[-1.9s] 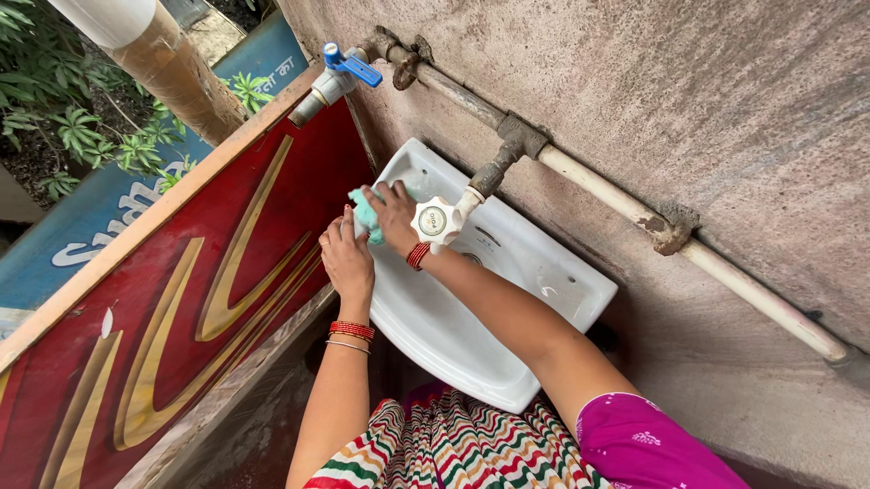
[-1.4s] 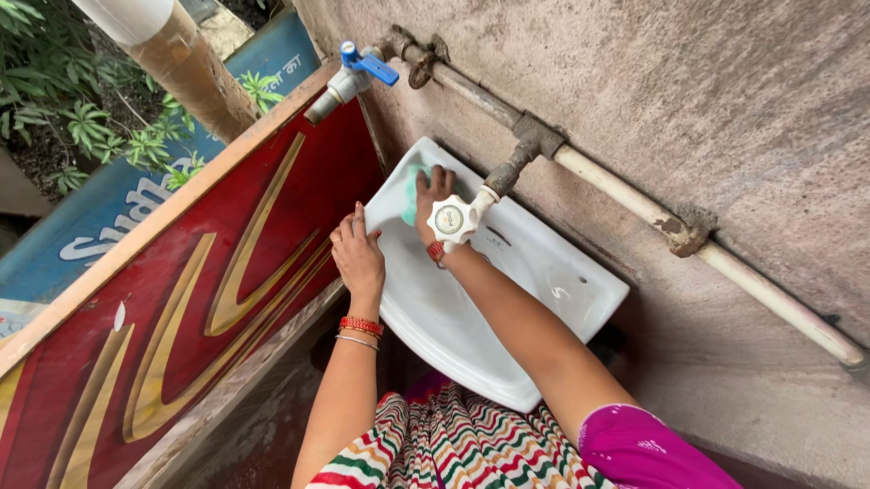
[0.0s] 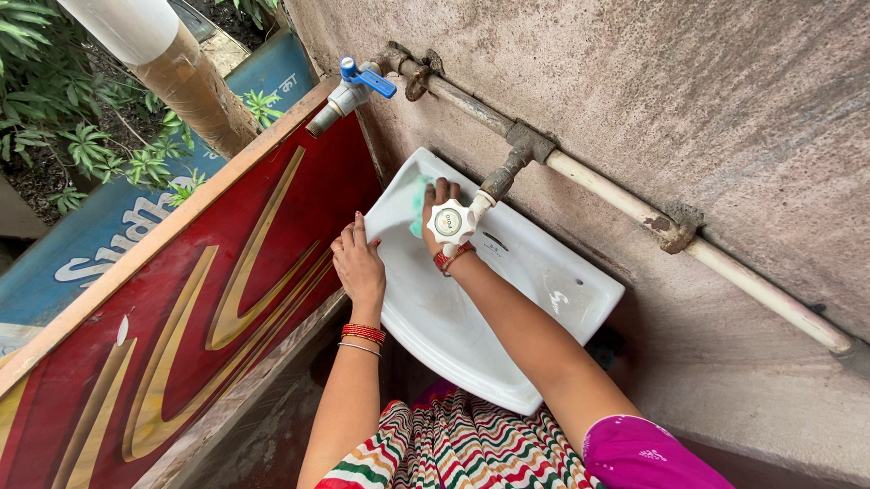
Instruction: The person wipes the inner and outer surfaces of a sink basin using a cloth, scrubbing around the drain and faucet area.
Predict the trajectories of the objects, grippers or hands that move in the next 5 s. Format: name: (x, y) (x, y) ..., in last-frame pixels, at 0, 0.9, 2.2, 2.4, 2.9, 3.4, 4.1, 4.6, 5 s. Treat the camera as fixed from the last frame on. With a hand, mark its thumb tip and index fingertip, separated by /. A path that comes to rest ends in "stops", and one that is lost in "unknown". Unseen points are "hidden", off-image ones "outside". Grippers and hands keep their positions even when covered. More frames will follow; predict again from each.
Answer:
mint green scrubbing cloth: (421, 205) (430, 212) (394, 196) (375, 204) (385, 189) (433, 136) (376, 192) (379, 197) (353, 221)
left hand: (373, 239)/(356, 214) (375, 241)/(356, 216) (378, 247)/(345, 230) (377, 247)/(347, 231) (377, 244)/(346, 231) (380, 245)/(341, 232) (378, 249)/(313, 235) (359, 244)/(341, 234) (359, 245)/(341, 240)
right hand: (433, 211)/(435, 188) (444, 218)/(447, 197) (408, 203)/(393, 176) (388, 207)/(373, 190) (405, 192)/(385, 177) (395, 162)/(405, 157) (369, 203)/(368, 194) (389, 221)/(371, 190) (367, 237)/(343, 215)

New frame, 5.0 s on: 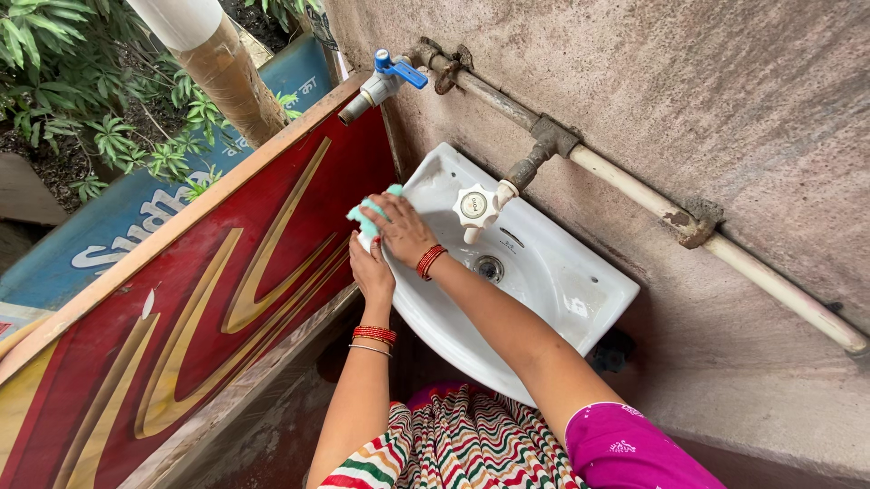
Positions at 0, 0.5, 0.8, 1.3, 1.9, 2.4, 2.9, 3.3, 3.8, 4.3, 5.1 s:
mint green scrubbing cloth: (370, 213) (433, 185) (374, 216) (378, 208) (355, 270) (410, 313) (401, 310) (398, 293) (414, 304) (390, 254) (407, 269)
left hand: (374, 237)/(356, 231) (391, 247)/(356, 225) (373, 242)/(349, 224) (359, 243)/(335, 231) (333, 272)/(350, 249) (382, 298)/(389, 282) (414, 295)/(399, 292) (413, 287)/(374, 273) (429, 306)/(379, 285) (402, 267)/(370, 229) (413, 281)/(382, 242)
right hand: (382, 230)/(361, 207) (447, 203)/(438, 168) (384, 234)/(364, 210) (378, 210)/(382, 200) (366, 301)/(355, 284) (473, 315)/(459, 304) (537, 312)/(526, 302) stops

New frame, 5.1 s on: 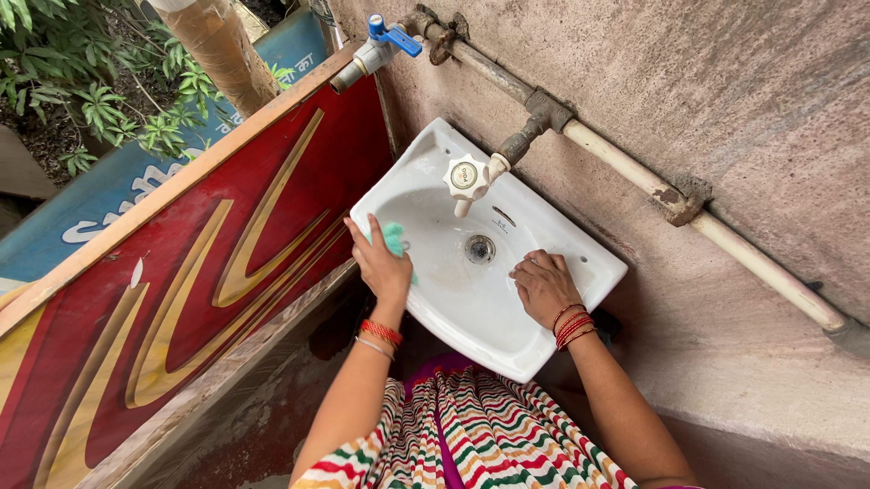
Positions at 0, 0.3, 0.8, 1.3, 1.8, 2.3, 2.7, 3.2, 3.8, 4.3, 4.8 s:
mint green scrubbing cloth: (394, 240) (416, 265) (404, 255) (399, 281) (461, 318) (477, 335) (516, 299) (545, 289) (517, 327) (508, 341) (563, 277)
left hand: (401, 253)/(370, 213) (425, 279)/(392, 238) (393, 234)/(376, 218) (395, 301)/(401, 278) (398, 297)/(404, 278) (447, 333)/(429, 320) (455, 318)/(410, 323) (424, 297)/(411, 265) (419, 293)/(403, 258) (448, 311)/(438, 311) (462, 314)/(407, 306)
right hand: (520, 283)/(514, 276) (520, 282)/(514, 275) (454, 282)/(445, 258) (401, 306)/(396, 290) (458, 337)/(465, 315) (481, 370)/(466, 355) (505, 325)/(509, 315) (528, 316)/(526, 304) (515, 345)/(509, 328) (507, 367)/(499, 342) (568, 291)/(558, 270)

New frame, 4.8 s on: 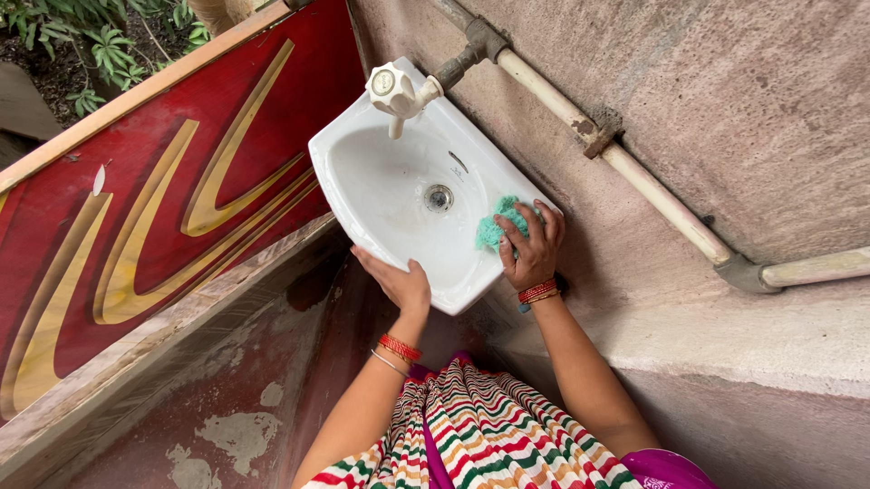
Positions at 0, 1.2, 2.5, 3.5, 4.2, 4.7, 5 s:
mint green scrubbing cloth: (502, 224) (491, 231) (432, 261) (380, 195) (412, 248) (432, 193) (444, 263)
left hand: (411, 259)/(356, 245) (384, 223)/(375, 223) (361, 212)/(330, 186) (352, 206)/(325, 181) (353, 205)/(328, 180) stops
right hand: (505, 237)/(499, 218) (491, 238)/(508, 220) (426, 235)/(429, 232) (382, 212)/(376, 198) (404, 236)/(399, 225) (421, 202)/(417, 184) (442, 252)/(445, 244)

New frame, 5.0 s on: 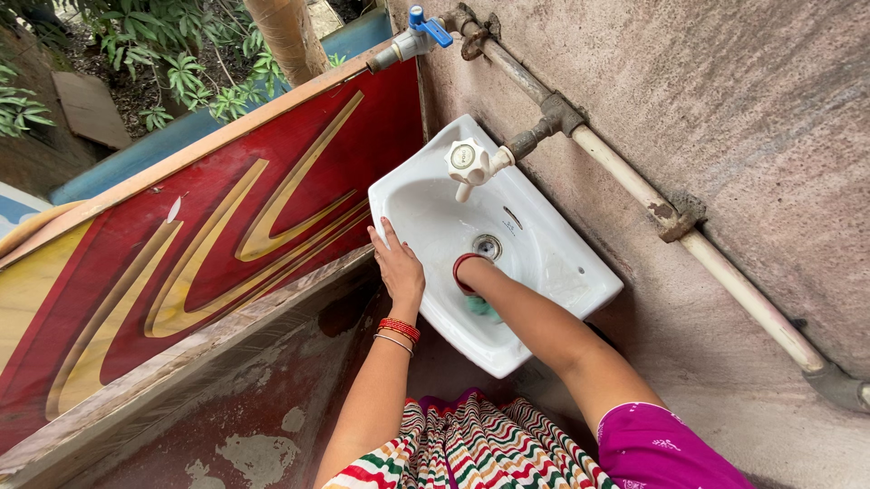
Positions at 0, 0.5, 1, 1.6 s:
mint green scrubbing cloth: (480, 306) (412, 237) (498, 253) (413, 246)
right hand: (479, 295)/(482, 286) (426, 239)/(414, 223) (478, 251)/(483, 239) (424, 252)/(416, 237)

